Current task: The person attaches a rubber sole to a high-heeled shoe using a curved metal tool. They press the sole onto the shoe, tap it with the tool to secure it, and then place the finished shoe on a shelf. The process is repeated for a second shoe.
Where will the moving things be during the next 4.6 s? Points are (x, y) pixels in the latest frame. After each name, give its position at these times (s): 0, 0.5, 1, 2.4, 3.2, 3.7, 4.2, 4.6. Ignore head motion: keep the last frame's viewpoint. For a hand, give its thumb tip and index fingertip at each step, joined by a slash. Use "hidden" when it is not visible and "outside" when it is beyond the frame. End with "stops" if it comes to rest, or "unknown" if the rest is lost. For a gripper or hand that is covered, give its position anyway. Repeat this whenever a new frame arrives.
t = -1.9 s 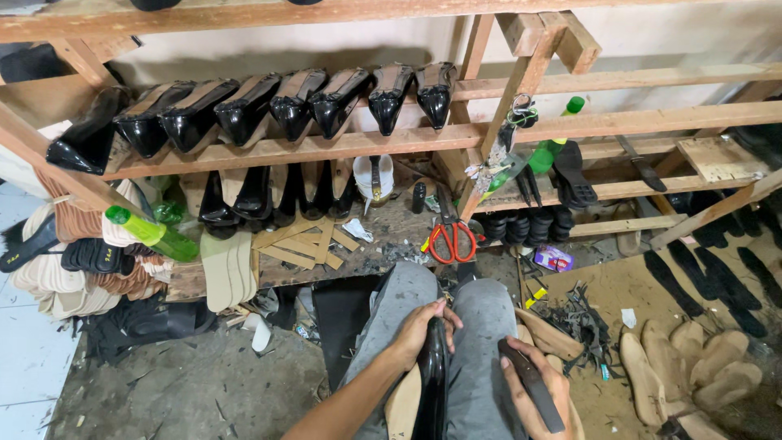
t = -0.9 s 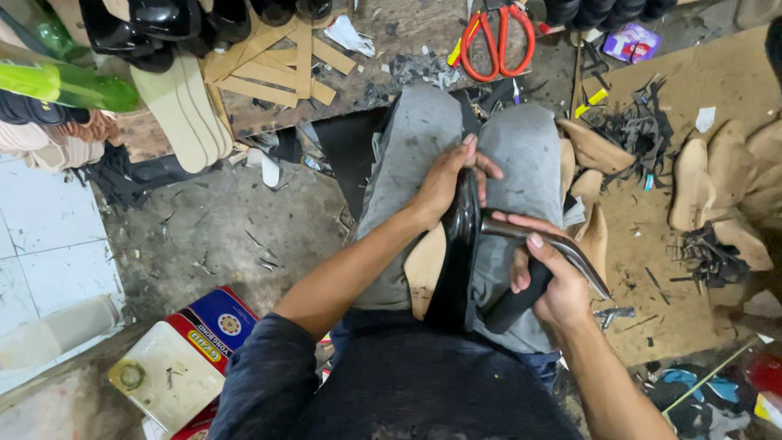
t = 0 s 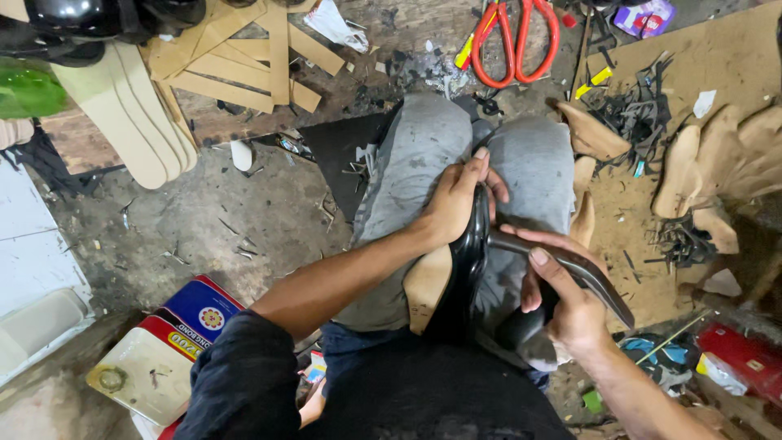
glossy black shoe on a wooden last: (456, 269) (458, 272) (457, 271) (529, 330) (522, 328) (507, 331) (489, 270) (487, 252)
curved metal hammer with black handle: (557, 266) (564, 240) (566, 205) (642, 415) (650, 422) (625, 392) (590, 399) (583, 400)
left hand: (480, 153)/(499, 199) (483, 157)/(503, 202) (479, 155)/(495, 191) (636, 313)/(648, 312) (611, 331)/(619, 326) (502, 307)/(497, 273) (509, 288)/(504, 259) (504, 287)/(476, 248)
right hand: (534, 251)/(518, 232) (535, 229)/(522, 213) (529, 196)/(519, 182) (637, 403)/(633, 366) (625, 400)/(623, 364) (574, 385)/(564, 353) (579, 396)/(565, 362) (565, 386)/(557, 361)

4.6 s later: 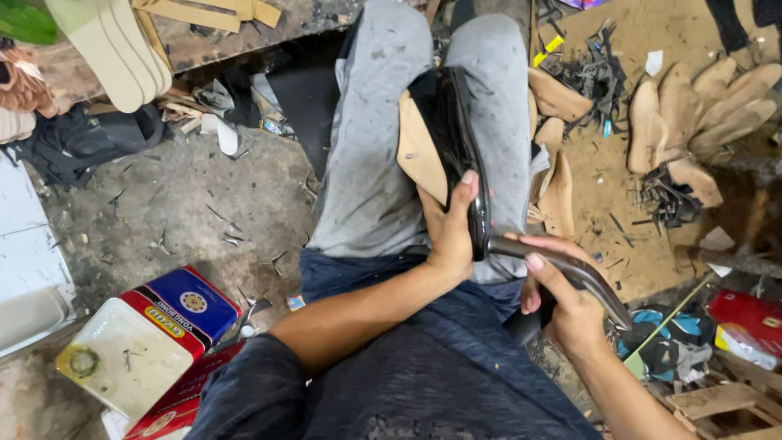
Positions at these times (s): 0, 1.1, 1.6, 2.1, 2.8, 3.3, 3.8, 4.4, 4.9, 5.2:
glossy black shoe on a wooden last: (450, 155) (446, 159) (446, 162) (445, 161) (433, 183) (429, 177) (432, 167) (438, 181) (476, 35) outside
curved metal hammer with black handle: (556, 269) (549, 228) (549, 192) (540, 149) (530, 182) (534, 160) (533, 147) (538, 140) (490, 297) (490, 297)
left hand: (468, 181)/(441, 161) (466, 199)/(432, 165) (466, 204)/(446, 173) (464, 202)/(447, 173) (437, 120)/(442, 101) (446, 117)/(447, 109) (449, 118)/(449, 107) (425, 136)/(431, 116) (419, 68)/(428, 16) outside
right hand: (535, 256)/(526, 238) (518, 216)/(516, 205) (511, 175)/(508, 168) (501, 133)/(499, 127) (522, 171)/(505, 158) (495, 151)/(491, 142) (508, 123)/(499, 119) (522, 126)/(508, 115) (593, 88)/(628, 19) outside

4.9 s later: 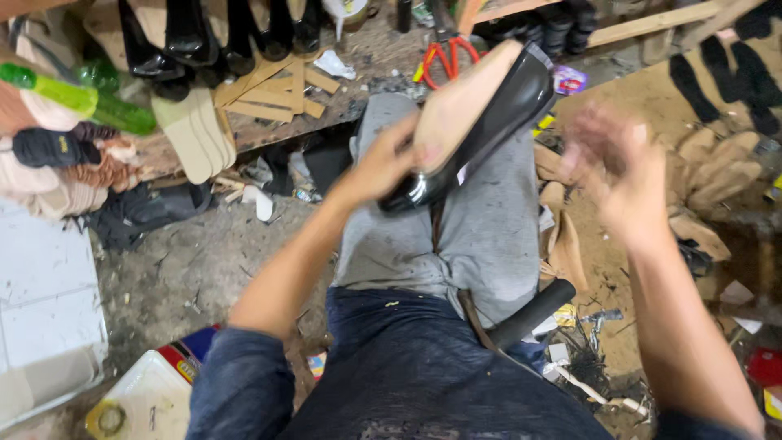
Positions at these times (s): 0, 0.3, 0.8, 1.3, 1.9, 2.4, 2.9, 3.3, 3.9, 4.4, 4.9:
glossy black shoe on a wooden last: (474, 125) (505, 64) (500, 77) (477, 74) (437, 225) (431, 226) (435, 220) (434, 220) (451, 181) (450, 197) (449, 195)
curved metal hammer with black handle: (499, 335) (499, 335) (499, 335) (499, 335) (523, 322) (543, 219) (515, 171) (514, 154) (540, 219) (547, 203) (530, 242)
left hand: (431, 149)/(436, 112) (492, 42)/(506, 27) (483, 99)/(487, 39) (459, 113)/(443, 56) (429, 220)/(424, 178) (440, 173)/(448, 167) (444, 178)/(451, 174) (445, 168)/(453, 168) (460, 159)/(462, 155) (457, 178)/(457, 169) (454, 190)/(450, 191)
right hand: (569, 160)/(587, 111) (577, 14)/(564, 17) (572, 28)/(552, 35) (603, 41)/(601, 13) (530, 338)/(514, 313) (516, 219)/(506, 205) (490, 176)/(483, 169) (487, 162)/(480, 154) (531, 216)/(524, 194) (524, 210)/(513, 191) (527, 243)/(518, 219)

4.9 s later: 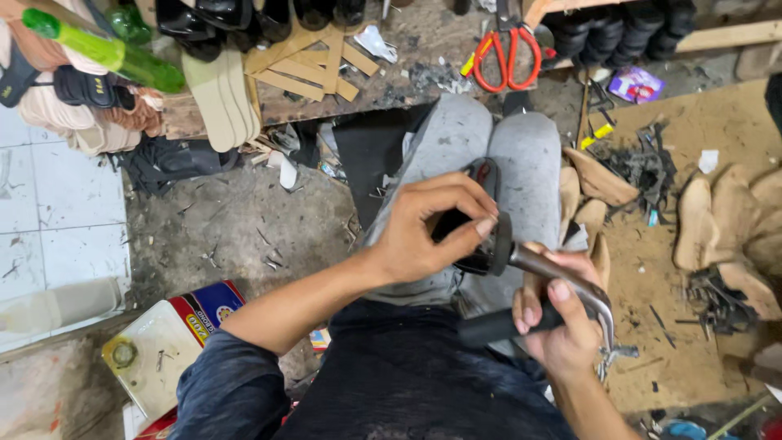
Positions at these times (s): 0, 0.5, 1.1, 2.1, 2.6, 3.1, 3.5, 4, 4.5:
glossy black shoe on a wooden last: (479, 226) (468, 234) (468, 250) (471, 253) (472, 255) (475, 258) (475, 261) (467, 247) (474, 246)
curved metal hammer with black handle: (562, 290) (564, 278) (559, 340) (544, 288) (544, 262) (550, 219) (552, 191) (555, 148) (562, 212)
left hand: (487, 222)/(482, 222) (458, 234)/(460, 220) (465, 276)/(464, 257) (472, 287)/(460, 260) (474, 287)/(464, 262) (478, 291)/(467, 269) (479, 291)/(467, 268) (471, 274)/(465, 254) (469, 286)/(460, 259)
right hand: (558, 289)/(554, 258) (543, 281)/(531, 258) (534, 334)/(527, 319) (517, 282)/(518, 274) (524, 253)/(529, 245) (521, 217)/(528, 211) (513, 197)/(521, 188) (507, 178)/(507, 169) (542, 198)/(537, 189)

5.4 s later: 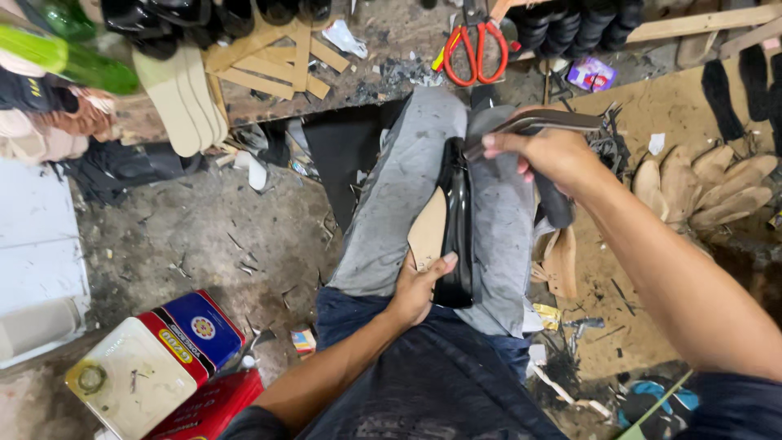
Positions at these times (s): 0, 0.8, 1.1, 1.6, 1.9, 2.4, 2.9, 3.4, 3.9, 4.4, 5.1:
glossy black shoe on a wooden last: (447, 226) (474, 127) (476, 128) (473, 128) (475, 126) (469, 130) (474, 132) (472, 127) (502, 130) (502, 126) (484, 127)
curved metal hammer with black handle: (544, 128) outside (550, 172) (515, 159) (483, 169) (580, 195) (586, 196) (587, 179) (515, 163) (476, 154) (642, 229)
left hand: (448, 262)/(440, 237) (410, 91)/(407, 86) (414, 91)/(410, 90) (417, 96)/(410, 92) (420, 92)/(414, 88) (415, 95)/(410, 94) (410, 95)/(405, 94) (386, 84)/(408, 91) (414, 83)/(431, 92) (412, 77)/(432, 86) (387, 86)/(418, 92)
right hand: (490, 142)/(495, 141) (774, 242)/outside (516, 183)/(515, 198) (493, 188)/(494, 197) (471, 186)/(470, 189) (530, 211)/(527, 199) (558, 199)/(549, 210) (559, 192)/(551, 207) (509, 172)/(516, 165) (458, 168)/(474, 150) (568, 224)/(555, 218)

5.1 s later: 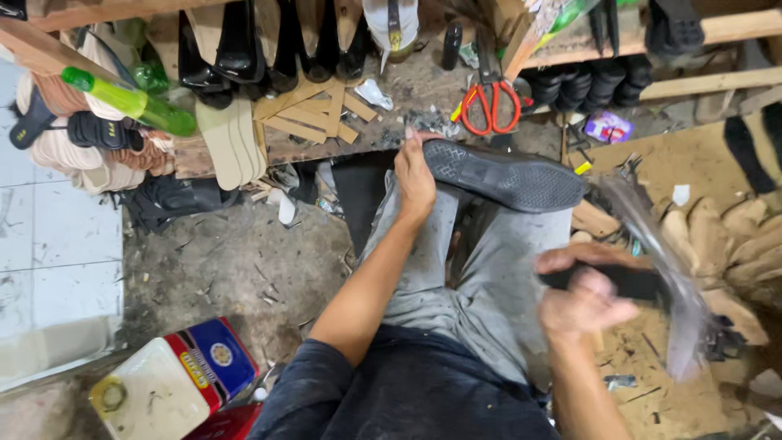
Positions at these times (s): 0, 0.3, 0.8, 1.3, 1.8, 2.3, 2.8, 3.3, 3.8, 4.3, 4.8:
glossy black shoe on a wooden last: (501, 175) (508, 180) (492, 177) (497, 178) (569, 227) (535, 252) (502, 234) (499, 239) (469, 253) (460, 266) (472, 268)
curved metal hammer with black handle: (654, 275) (584, 225) (685, 315) (602, 236) (503, 378) stops
left hand: (411, 136)/(439, 142) (464, 149)/(460, 135) (493, 185)/(541, 147) (512, 180)/(546, 148) (568, 276)/(598, 195) (563, 219)/(564, 183) (516, 179)/(518, 154) (486, 183)/(484, 159) (389, 151)/(429, 163) (381, 152)/(422, 179) (400, 154)/(440, 183)
right hand: (580, 268)/(569, 262) (556, 239)/(554, 250) (647, 284)/(650, 282) (570, 252)/(566, 272) (550, 339)/(564, 322) (507, 300)/(533, 272) (486, 288)/(525, 246) (504, 301)/(537, 252) (482, 311)/(512, 283) (484, 323)/(490, 311) (495, 327)/(500, 318)

